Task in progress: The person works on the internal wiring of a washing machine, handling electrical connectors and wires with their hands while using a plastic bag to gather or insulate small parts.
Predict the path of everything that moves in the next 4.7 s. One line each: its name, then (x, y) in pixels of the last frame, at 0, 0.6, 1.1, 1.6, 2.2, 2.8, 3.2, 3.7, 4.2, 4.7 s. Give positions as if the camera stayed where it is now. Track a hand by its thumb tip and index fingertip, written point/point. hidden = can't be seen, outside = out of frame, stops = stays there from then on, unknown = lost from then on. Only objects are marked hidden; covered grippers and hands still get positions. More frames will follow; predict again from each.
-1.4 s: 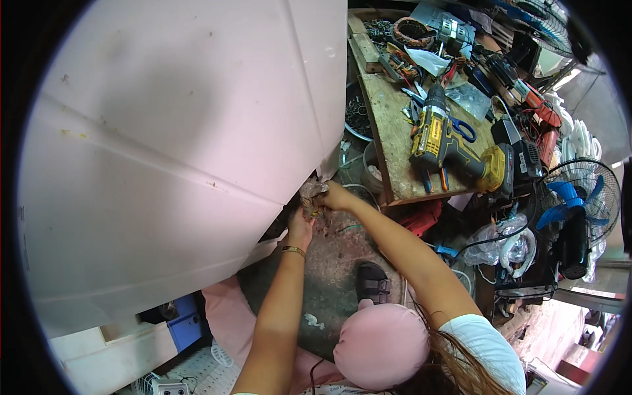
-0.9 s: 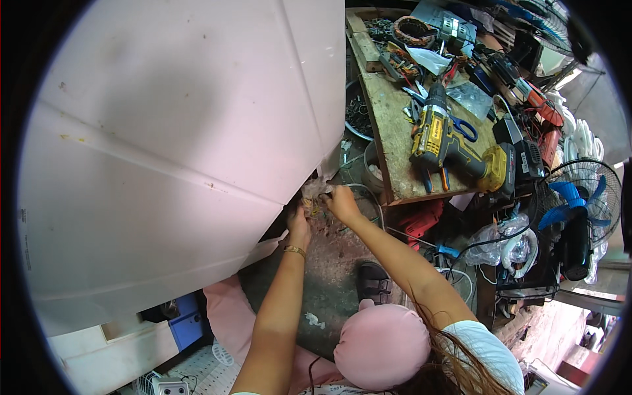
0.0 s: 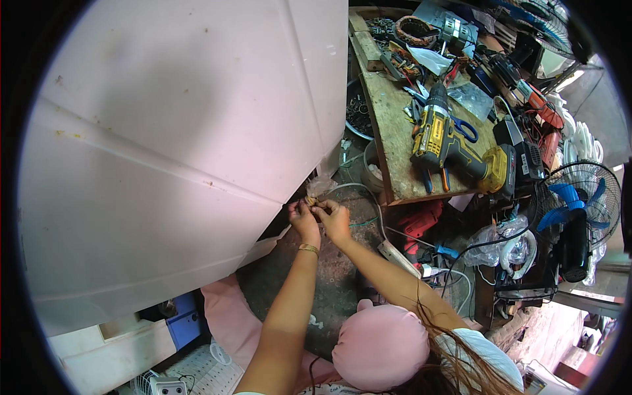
left hand: (302, 200)/(304, 203) (312, 211)/(312, 210) (315, 207)/(310, 206) (317, 206)/(311, 206) (316, 206)/(310, 206) (317, 206)/(311, 206) (318, 206)/(313, 206) (319, 206)/(313, 206) (321, 206)/(312, 198) (323, 206)/(318, 196)
right hand: (315, 207)/(318, 206) (319, 204)/(321, 203) (325, 206)/(322, 204) (326, 205)/(324, 203) (327, 204)/(327, 201) (328, 204)/(326, 203) (327, 204)/(325, 203) (326, 204)/(325, 204) (329, 201)/(329, 201) (333, 204)/(336, 200)

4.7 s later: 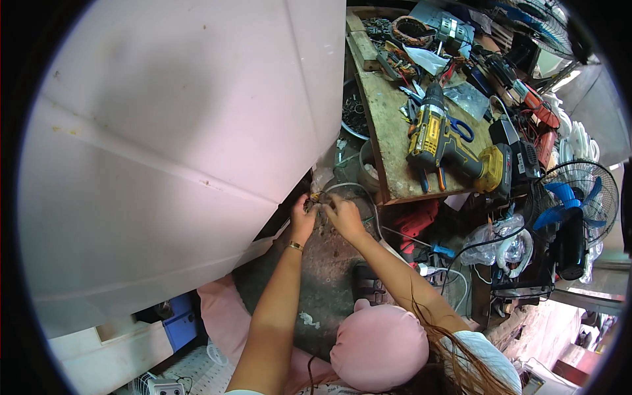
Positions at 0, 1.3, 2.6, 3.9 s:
bundle of colored wires with connectors: (315, 198) (303, 204) hidden hidden
left hand: (319, 206)/(313, 195) (309, 209)/(304, 199) (308, 169)/(306, 164) (241, 312)/(228, 296)
right hand: (328, 204)/(332, 199) (321, 196)/(332, 178) (374, 257)/(361, 236) (479, 22)/(478, 26)

